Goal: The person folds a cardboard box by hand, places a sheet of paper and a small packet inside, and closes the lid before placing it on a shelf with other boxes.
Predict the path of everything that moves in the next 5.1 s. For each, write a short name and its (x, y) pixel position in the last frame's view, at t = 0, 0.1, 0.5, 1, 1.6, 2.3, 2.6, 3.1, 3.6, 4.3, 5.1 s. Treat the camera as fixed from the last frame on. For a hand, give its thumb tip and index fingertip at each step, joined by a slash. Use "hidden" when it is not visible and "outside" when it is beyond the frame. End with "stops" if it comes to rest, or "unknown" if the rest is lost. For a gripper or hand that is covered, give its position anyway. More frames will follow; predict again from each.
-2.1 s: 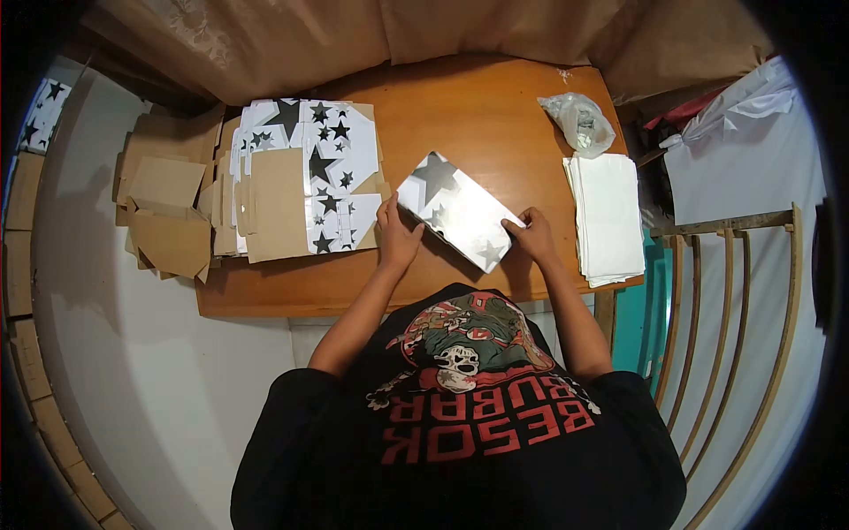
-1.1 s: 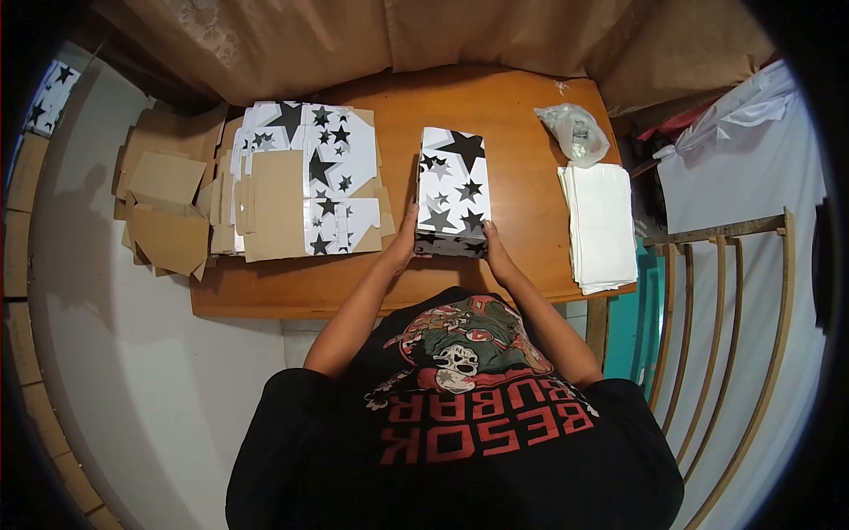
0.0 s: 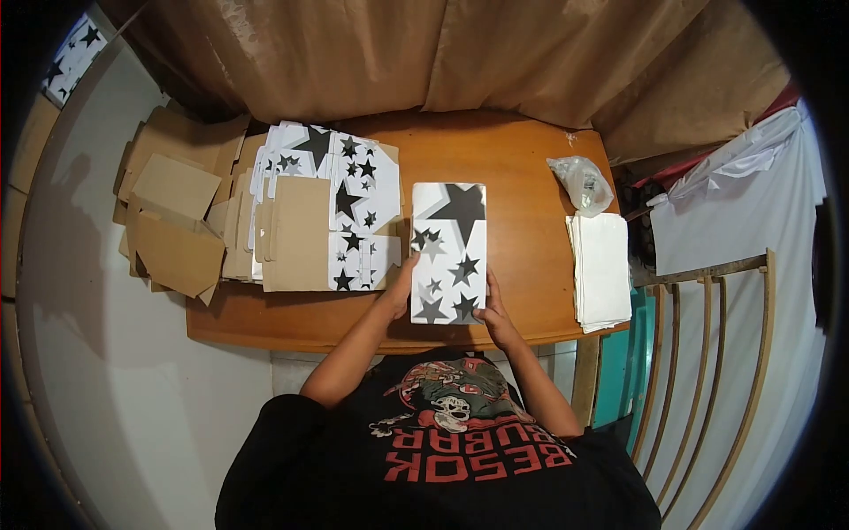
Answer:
white star-patterned cardboard box: (448, 253) (444, 257) (469, 262) (469, 248) (401, 302) (334, 504) (330, 521) outside outside outside hidden
left hand: (418, 253)/(436, 258) (411, 249)/(429, 254) (441, 262)/(455, 265) (453, 282)/(427, 263) (428, 349)/(383, 338) (383, 524)/(345, 525) outside outside outside outside unknown
right hand: (474, 312)/(486, 267) (468, 317)/(481, 271) (483, 319)/(496, 288) (511, 284)/(499, 265) (467, 310)/(445, 291) (377, 489)/(359, 468) (361, 497)/(345, 481) (373, 521)/(333, 520) outside outside outside

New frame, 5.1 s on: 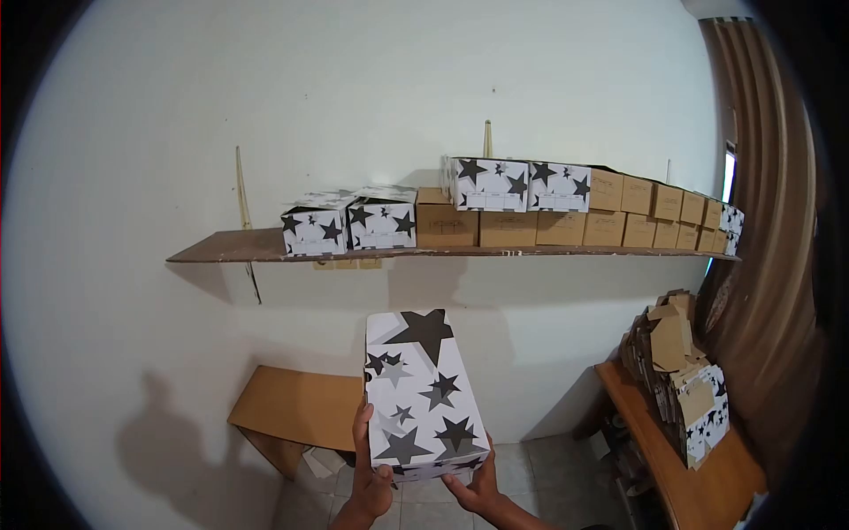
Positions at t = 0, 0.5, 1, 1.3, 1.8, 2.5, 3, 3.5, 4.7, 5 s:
white star-patterned cardboard box: (421, 394) (415, 345) (415, 273) (411, 224) (407, 169) (414, 192) (417, 197) (417, 193) (395, 182) (393, 179)
left hand: (388, 465)/(367, 407) (366, 424)/(347, 351) (381, 332)/(353, 260) (363, 249)/(351, 193) (360, 164)/(348, 129) (370, 215)/(358, 188) (372, 240)/(358, 210) (379, 239)/(366, 213) (366, 232)/(358, 201) (364, 231)/(354, 200)
right hand: (441, 477)/(475, 428) (439, 440)/(474, 385) (451, 369)/(480, 306) (437, 315)/(473, 256) (424, 223)/(457, 187) (427, 230)/(455, 204) (430, 237)/(454, 206) (428, 229)/(456, 207) (402, 231)/(419, 194) (400, 232)/(413, 195)

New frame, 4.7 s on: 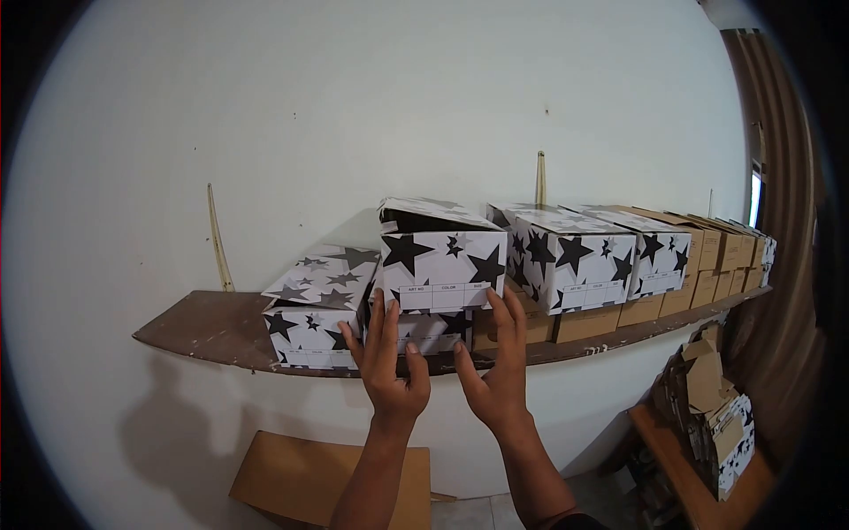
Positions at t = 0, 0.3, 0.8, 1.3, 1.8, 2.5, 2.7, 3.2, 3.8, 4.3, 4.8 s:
left hand: (407, 349)/(391, 302) (402, 347)/(385, 300) (409, 366)/(396, 320) (453, 486)/(463, 479) outside outside outside unknown
right hand: (464, 347)/(494, 292) (463, 351)/(487, 294) (464, 369)/(488, 313) (475, 472)/(484, 441) outside outside unknown

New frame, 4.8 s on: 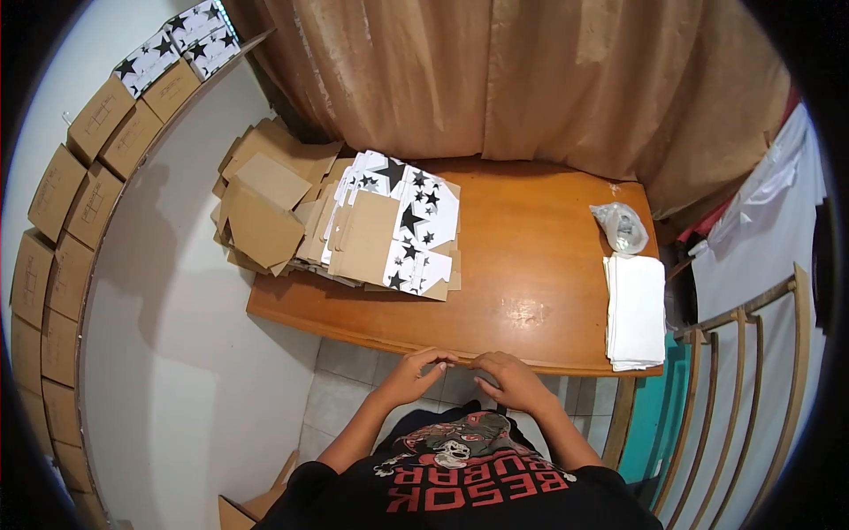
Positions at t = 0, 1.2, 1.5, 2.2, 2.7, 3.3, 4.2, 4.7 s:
star-patterned folding box with brown interior: (398, 235) (398, 235) (398, 235) (398, 228) (401, 230) (428, 240) (434, 228) (434, 222)
flat star-patterned box blank: hidden hidden hidden hidden hidden hidden (376, 179) (366, 161)
left hand: (445, 367)/(454, 359) (377, 288)/(373, 267) (357, 276)/(340, 253) (349, 262)/(339, 241) (347, 255)/(340, 237) (382, 267)/(377, 256) (393, 267)/(386, 238) (391, 236)/(377, 214)
right hand: (479, 382)/(474, 367) (404, 296)/(412, 278) (383, 287)/(389, 260) (392, 287)/(391, 265) (418, 296)/(417, 276) (416, 285)/(428, 257) (411, 271)/(429, 242) (415, 253)/(429, 231)

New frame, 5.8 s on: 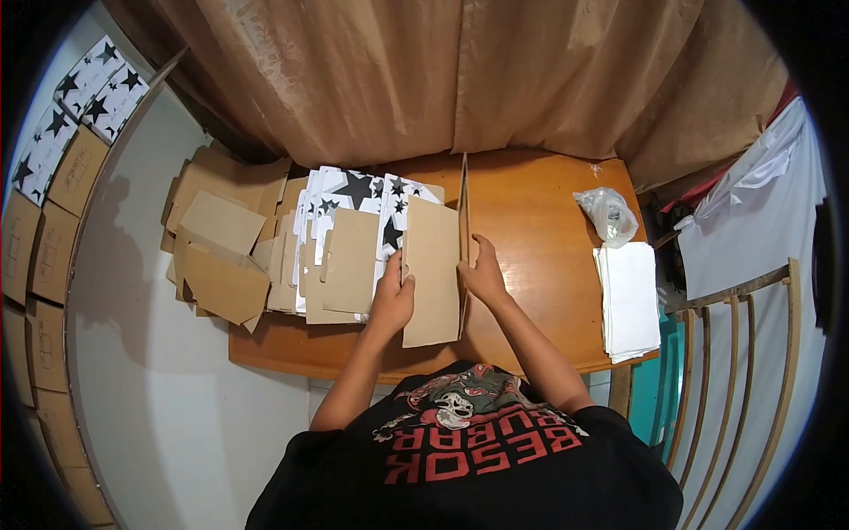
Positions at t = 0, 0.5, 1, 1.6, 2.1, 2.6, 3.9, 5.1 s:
star-patterned folding box with brown interior: (440, 265) (423, 255) (439, 267) (441, 268) (457, 265) (465, 258) (491, 256) (482, 269)
left hand: (409, 275)/(406, 248) (363, 271)/(352, 246) (393, 272)/(382, 245) (384, 266)/(370, 241) (411, 260)/(403, 232) (421, 257)/(409, 225) (430, 281)/(437, 272) (443, 277)/(442, 262)
right hand: (462, 262)/(478, 235) (482, 274)/(489, 253) (492, 268)/(501, 252) (510, 280)/(514, 266) (467, 298)/(480, 260) (453, 328)/(463, 278) (524, 290)/(520, 284) (517, 318)/(506, 321)

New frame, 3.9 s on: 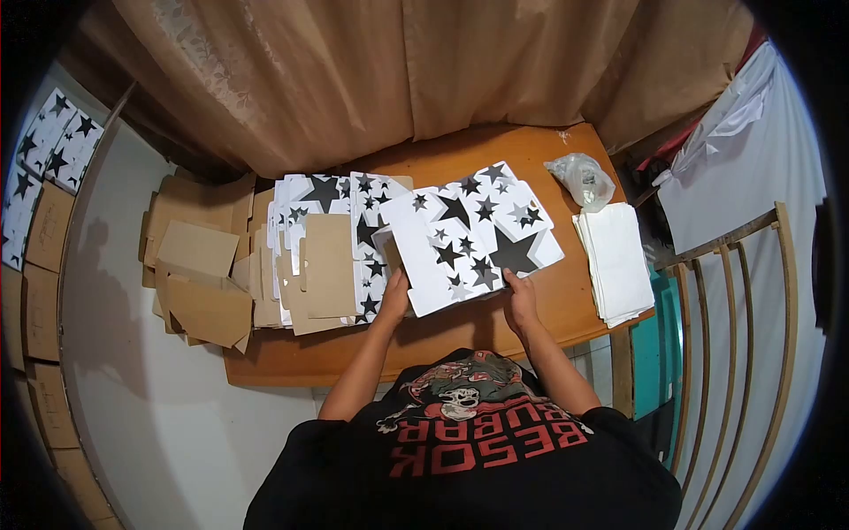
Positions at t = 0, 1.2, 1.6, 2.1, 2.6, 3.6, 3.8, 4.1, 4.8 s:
star-patterned folding box with brown interior: (467, 238) (460, 253) (456, 248) (460, 264) (462, 264) (463, 263) (463, 266) (458, 270) (465, 265)
left hand: (410, 274)/(416, 263) (420, 268)/(417, 253) (420, 273)/(418, 258) (431, 284)/(430, 269) (432, 280)/(429, 270) (462, 313)/(439, 272) (465, 330)/(439, 273) (466, 334)/(444, 275) (452, 296)/(437, 252)
right hand: (506, 268)/(501, 263) (504, 297)/(494, 301) (514, 276)/(486, 282) (508, 284)/(481, 295) (524, 282)/(509, 292) (509, 289)/(506, 272) (507, 289)/(505, 275) (498, 289)/(500, 276) (513, 289)/(517, 268)

